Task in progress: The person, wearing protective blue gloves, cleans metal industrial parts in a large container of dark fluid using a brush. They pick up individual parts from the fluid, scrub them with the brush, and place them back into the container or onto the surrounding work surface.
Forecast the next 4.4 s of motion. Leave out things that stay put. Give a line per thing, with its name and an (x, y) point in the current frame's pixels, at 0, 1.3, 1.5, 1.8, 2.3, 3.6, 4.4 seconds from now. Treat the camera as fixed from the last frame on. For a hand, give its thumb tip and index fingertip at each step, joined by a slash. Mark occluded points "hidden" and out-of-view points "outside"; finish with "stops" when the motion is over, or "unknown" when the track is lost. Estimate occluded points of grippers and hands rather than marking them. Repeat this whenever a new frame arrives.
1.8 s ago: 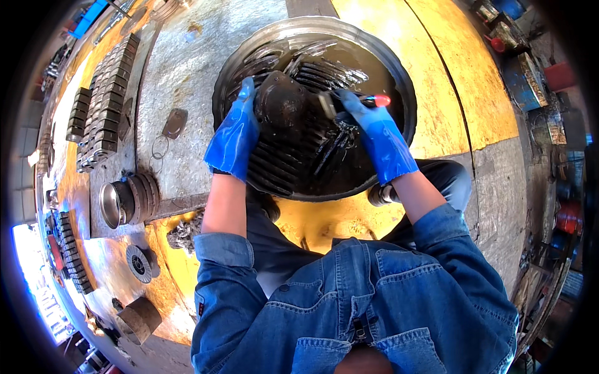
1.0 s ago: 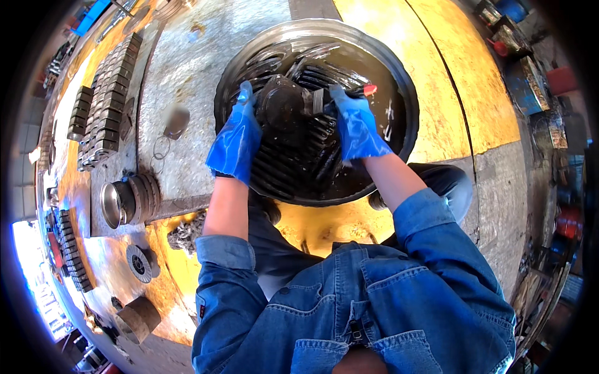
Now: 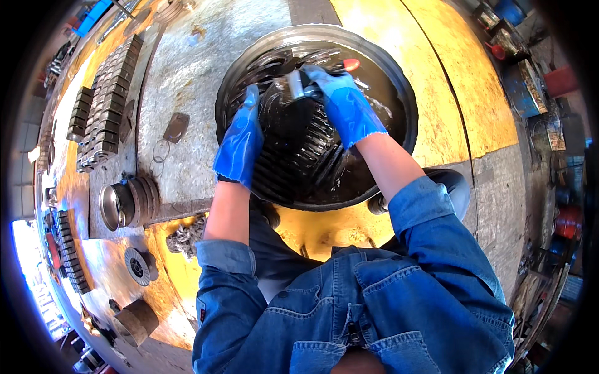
paintbrush with red-tipped black handle: (314, 79) (290, 139) (319, 146) (373, 125) (328, 116) (357, 93) (344, 113)
dark metal flanged cover with round recess: (284, 106) (278, 109) (283, 111) (282, 112) (283, 111) (302, 109) (288, 114)
left hand: (251, 91)/(259, 95) (251, 90)/(262, 92) (253, 88)/(268, 88) (258, 89)/(265, 89) (261, 94)/(263, 96) (295, 119)/(289, 115) (272, 103)/(275, 81)
right hand: (311, 72)/(304, 73) (291, 138)/(281, 132) (317, 145)/(308, 142) (358, 124)/(357, 126) (328, 108)/(321, 107) (364, 93)/(355, 80) (350, 106)/(332, 108)

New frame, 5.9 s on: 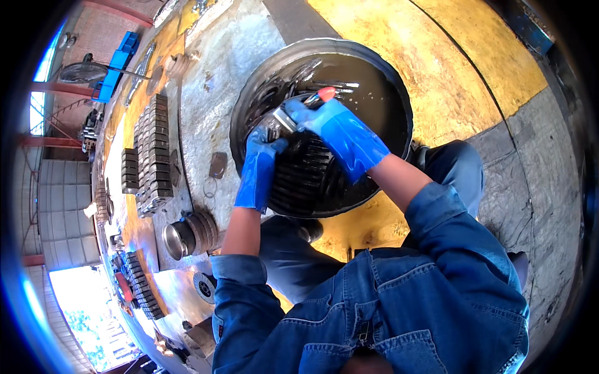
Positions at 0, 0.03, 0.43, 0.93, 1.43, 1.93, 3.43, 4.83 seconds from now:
paintbrush with red-tipped black handle: (299, 109) (307, 104) (372, 122) (302, 118) (326, 153) (320, 117) (320, 122) (333, 125)
dark metal flanged cover with round recess: (280, 134) (285, 128) (292, 124) (281, 134) (288, 127) (288, 127) (288, 127) (296, 123)
left hand: (283, 144)/(280, 122) (286, 142)/(283, 119) (284, 131)/(281, 117) (260, 121)/(272, 114) (255, 120)/(273, 112) (251, 124)/(274, 117) (262, 122)/(271, 113) (274, 120)/(274, 113)
right hand: (289, 109)/(291, 115) (294, 104)/(296, 112) (360, 116)/(362, 120) (285, 122)/(283, 117) (324, 153)/(317, 145) (308, 114)/(307, 115) (315, 122)/(314, 125) (325, 128)/(322, 121)

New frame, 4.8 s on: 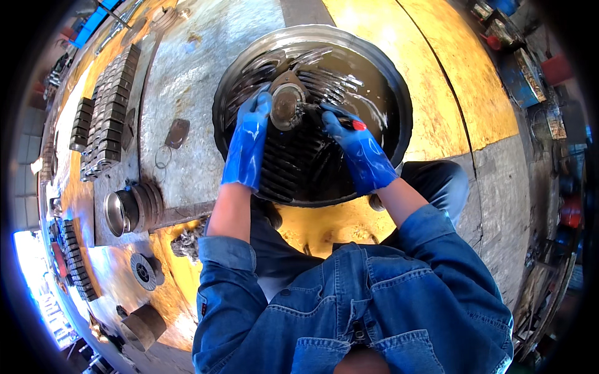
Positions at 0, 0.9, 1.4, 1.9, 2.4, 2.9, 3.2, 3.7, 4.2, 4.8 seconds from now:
paintbrush with red-tipped black handle: (329, 114) (316, 124) (312, 125) (304, 128) (297, 119) (367, 114) (336, 104) (283, 118) (291, 107) (347, 113)
dark metal flanged cover with round recess: (286, 104) (277, 105) (284, 105) (282, 104) (277, 104) (277, 105) (272, 108) (265, 107) (268, 107) (281, 105)
left hand: (265, 95)/(264, 88) (253, 96)/(258, 90) (262, 103)/(263, 92) (267, 104)/(266, 89) (263, 101)/(263, 90) (257, 100)/(258, 92) (250, 101)/(255, 94) (241, 98)/(250, 94) (246, 100)/(249, 95) (263, 94)/(260, 88)
right hand: (322, 116)/(318, 108) (312, 124)/(304, 112) (312, 124)/(298, 110) (304, 121)/(295, 108) (297, 113)/(287, 98) (358, 113)/(357, 116) (330, 103)/(323, 99) (272, 125)/(274, 112) (281, 113)/(280, 110) (339, 117)/(341, 117)

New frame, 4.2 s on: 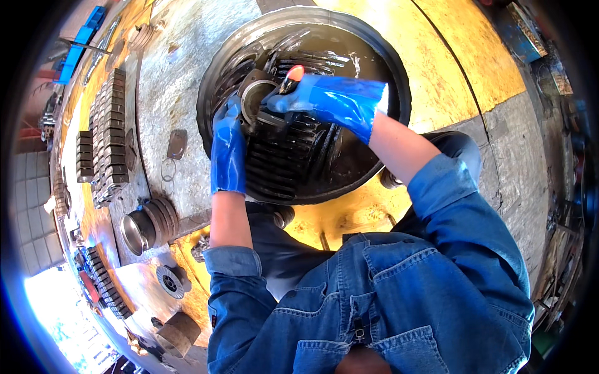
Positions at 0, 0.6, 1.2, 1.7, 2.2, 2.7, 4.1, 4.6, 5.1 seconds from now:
paintbrush with red-tipped black handle: (281, 98) (344, 94) (297, 97) (304, 95) (292, 106) (292, 110) (302, 102) (303, 105) (311, 98)
dark metal flanged cover with round recess: (259, 101) (272, 98) (266, 100) (271, 98) (270, 99) (270, 100) (268, 99) (272, 98) (275, 97)
left hand: (235, 99)/(238, 93) (250, 90)/(247, 83) (239, 93)/(244, 88) (243, 96)/(244, 92) (245, 94)/(246, 91) (246, 96)/(246, 91) (248, 98)/(248, 89) (254, 98)/(250, 87) (256, 96)/(254, 83)
right hand: (270, 107)/(270, 104) (336, 99)/(339, 99) (287, 107)/(281, 91) (289, 104)/(287, 95) (288, 110)/(286, 96) (285, 117)/(281, 100) (297, 101)/(287, 91) (304, 105)/(289, 95) (312, 105)/(304, 93)

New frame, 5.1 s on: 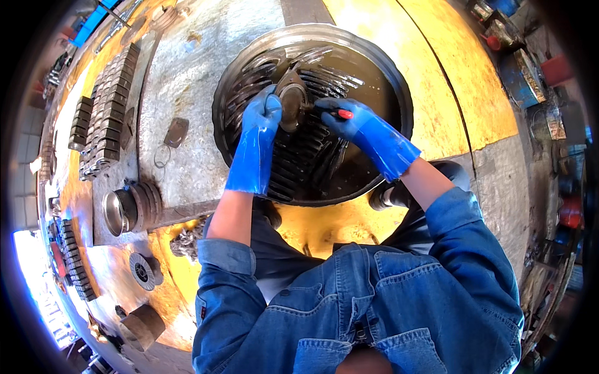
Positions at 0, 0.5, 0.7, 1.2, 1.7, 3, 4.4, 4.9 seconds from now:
paintbrush with red-tipped black handle: (324, 109) (315, 98) (322, 102) (354, 116) (318, 113) (287, 117) (316, 78) (302, 147)
right hand: (324, 116)/(318, 104) (314, 106)/(309, 92) (318, 108)/(312, 96) (349, 122)/(346, 118) (312, 114)/(305, 106) (283, 125)/(273, 112) (309, 82)/(306, 78) (295, 147)/(286, 135)

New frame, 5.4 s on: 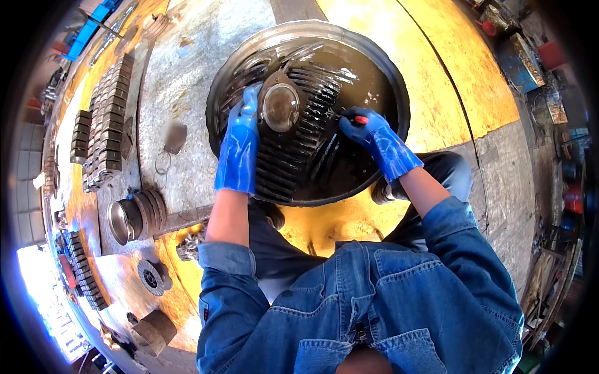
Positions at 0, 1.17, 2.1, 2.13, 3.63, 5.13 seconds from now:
paintbrush with red-tipped black handle: (348, 118) (344, 111) (356, 111) (358, 110) (351, 104) (347, 108)
left hand: (246, 90)/(261, 91) (248, 91)/(260, 88) (259, 92)/(261, 87) (260, 92)/(262, 86) (266, 95)/(267, 90) (277, 108)/(259, 105)
right hand: (339, 120)/(338, 116) (331, 108)/(332, 112) (345, 111)/(343, 111) (345, 112)/(343, 112) (342, 105)/(342, 107) (341, 109)/(336, 107)

